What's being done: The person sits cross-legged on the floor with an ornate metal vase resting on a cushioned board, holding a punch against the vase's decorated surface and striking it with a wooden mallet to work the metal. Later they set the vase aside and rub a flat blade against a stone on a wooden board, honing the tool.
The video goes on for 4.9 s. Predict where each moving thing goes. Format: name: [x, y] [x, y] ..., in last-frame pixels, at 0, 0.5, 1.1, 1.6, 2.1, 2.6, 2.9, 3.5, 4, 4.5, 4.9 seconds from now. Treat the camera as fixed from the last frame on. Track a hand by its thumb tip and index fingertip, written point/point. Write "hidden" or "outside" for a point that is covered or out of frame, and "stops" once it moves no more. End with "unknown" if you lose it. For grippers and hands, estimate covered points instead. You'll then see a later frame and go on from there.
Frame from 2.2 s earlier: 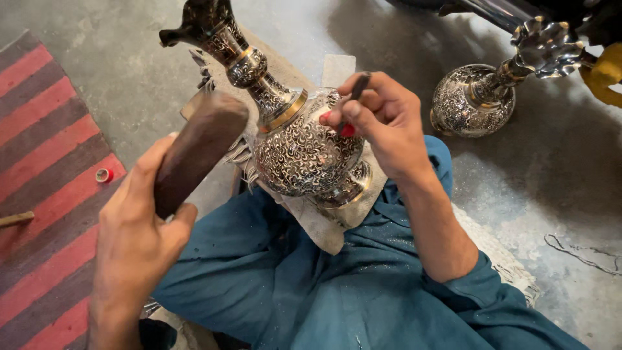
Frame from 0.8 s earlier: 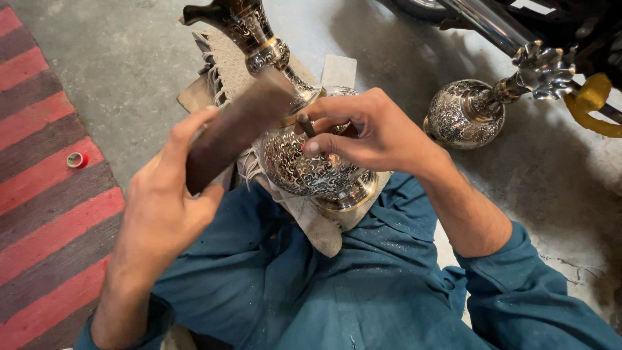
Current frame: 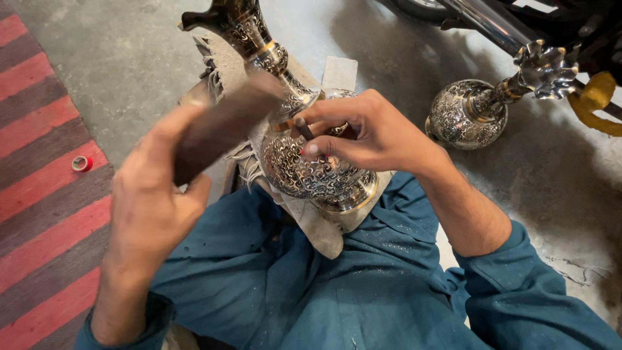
ornate engraved metal vase: [294, 131] [294, 131] [294, 131] [294, 131] [294, 131] [294, 131] [294, 131] [295, 115] [166, 150] [132, 153] [135, 160]
dark wooden mallet stick: [222, 131] [187, 123] [203, 132] [220, 130] [199, 128] [269, 262] [289, 272] [301, 283] stops
small metal punch chisel: [305, 131] [305, 133] [305, 131] [304, 130] [307, 122] [392, 85] hidden hidden hidden hidden [319, 23]
beige fringed burlap cloth: [316, 222] [316, 222] [316, 222] [316, 222] [316, 222] [316, 222] [316, 222] [316, 222] [293, 137] [303, 140] [305, 132]
left hand: [202, 170]/[188, 106] [204, 171]/[201, 110] [209, 174]/[197, 117] [199, 168]/[186, 103] [188, 170]/[172, 112] [280, 288]/[259, 256] [302, 273]/[270, 238] [235, 73]/[212, 51] [76, 95]/outside [89, 95]/[56, 99] [97, 109]/[74, 112]
right hand: [310, 149]/[296, 125] [311, 148]/[294, 125] [307, 151]/[295, 121] [308, 147]/[293, 122] [315, 136]/[302, 119] [386, 84]/[384, 81] [348, 104]/[353, 115] [363, 135]/[358, 131] [344, 156]/[342, 146] [336, 97]/[332, 103] outside

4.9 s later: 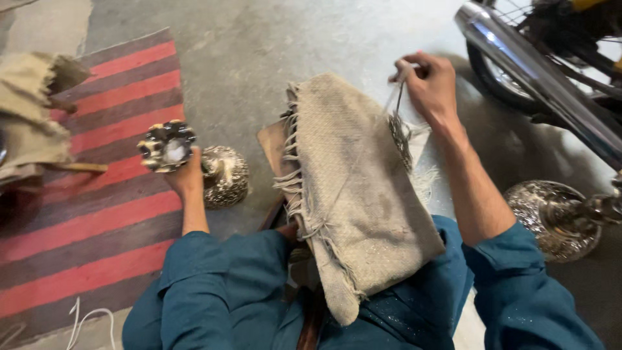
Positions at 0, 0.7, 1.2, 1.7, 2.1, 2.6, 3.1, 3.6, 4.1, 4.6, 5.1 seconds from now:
small metal punch chisel: [399, 95] hidden hidden hidden hidden [453, 222] [446, 256] [426, 254] [415, 252] [342, 294] [341, 293]
beige fringed burlap cloth: [358, 190] [340, 188] [328, 150] [308, 146] [321, 143] stops
small grey whetstone: hidden hidden hidden hidden outside [264, 261] [325, 233] [329, 229] [325, 234] stops
left hand: [197, 126]/[180, 124] [308, 209]/[305, 203] [246, 181]/[245, 180] [129, 338]/[109, 326] outside [276, 278]/[248, 264] [335, 244]/[310, 226] [342, 252]/[337, 208] [341, 180]/[342, 176] [335, 301]/[336, 291] [339, 301]/[346, 289]
right hand: [396, 61]/[394, 62] [339, 163]/[355, 135] [321, 137]/[304, 105] [314, 116]/[307, 94] [376, 113]/[397, 134] [437, 213]/[449, 210] [442, 262]/[447, 254] [428, 257]/[423, 248] [411, 260]/[409, 246] [359, 292]/[353, 278] [349, 290]/[344, 280]

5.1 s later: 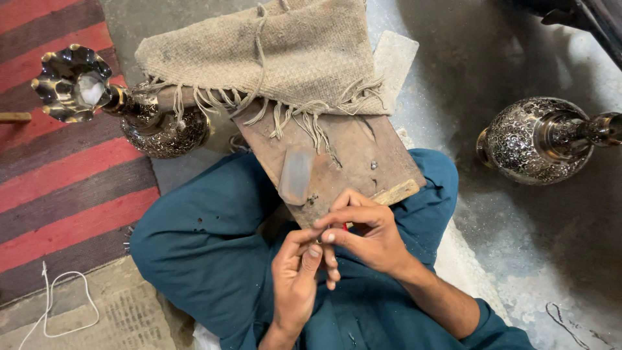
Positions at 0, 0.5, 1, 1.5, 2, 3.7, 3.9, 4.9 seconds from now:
small metal punch chisel: [318, 239] [313, 238] [279, 213] [284, 209] hidden hidden hidden hidden
left hand: [316, 247]/[324, 233] [298, 237]/[313, 232] [279, 218]/[278, 209] [281, 217]/[283, 202] [282, 198]/[288, 182] [285, 207]/[288, 179] [279, 211]/[284, 184] [282, 204]/[287, 177]
right hand: [327, 237]/[321, 227] [317, 233]/[312, 217] [309, 201]/[313, 140] [323, 183]/[326, 142] [316, 169]/[318, 140] unknown

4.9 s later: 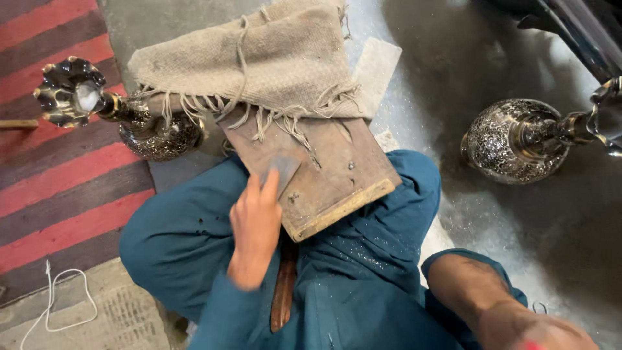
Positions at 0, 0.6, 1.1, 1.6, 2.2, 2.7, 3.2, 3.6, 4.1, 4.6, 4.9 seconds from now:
left hand: [268, 203]/[272, 177] [269, 205]/[272, 177] [270, 202]/[273, 175] [265, 209]/[268, 184] [267, 204]/[271, 176] [260, 213]/[264, 189] [261, 205]/[265, 180] [262, 205]/[264, 179] [263, 209]/[264, 180] [266, 212]/[266, 185] [267, 213]/[269, 187]

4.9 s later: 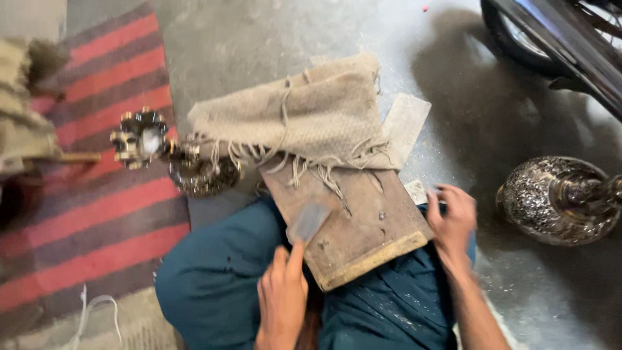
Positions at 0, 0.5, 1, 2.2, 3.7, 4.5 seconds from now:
right hand: [426, 183]/[433, 187] [428, 226]/[453, 191] [424, 242]/[458, 199] [409, 173]/[415, 177] [404, 183]/[408, 174] [403, 183]/[407, 175]

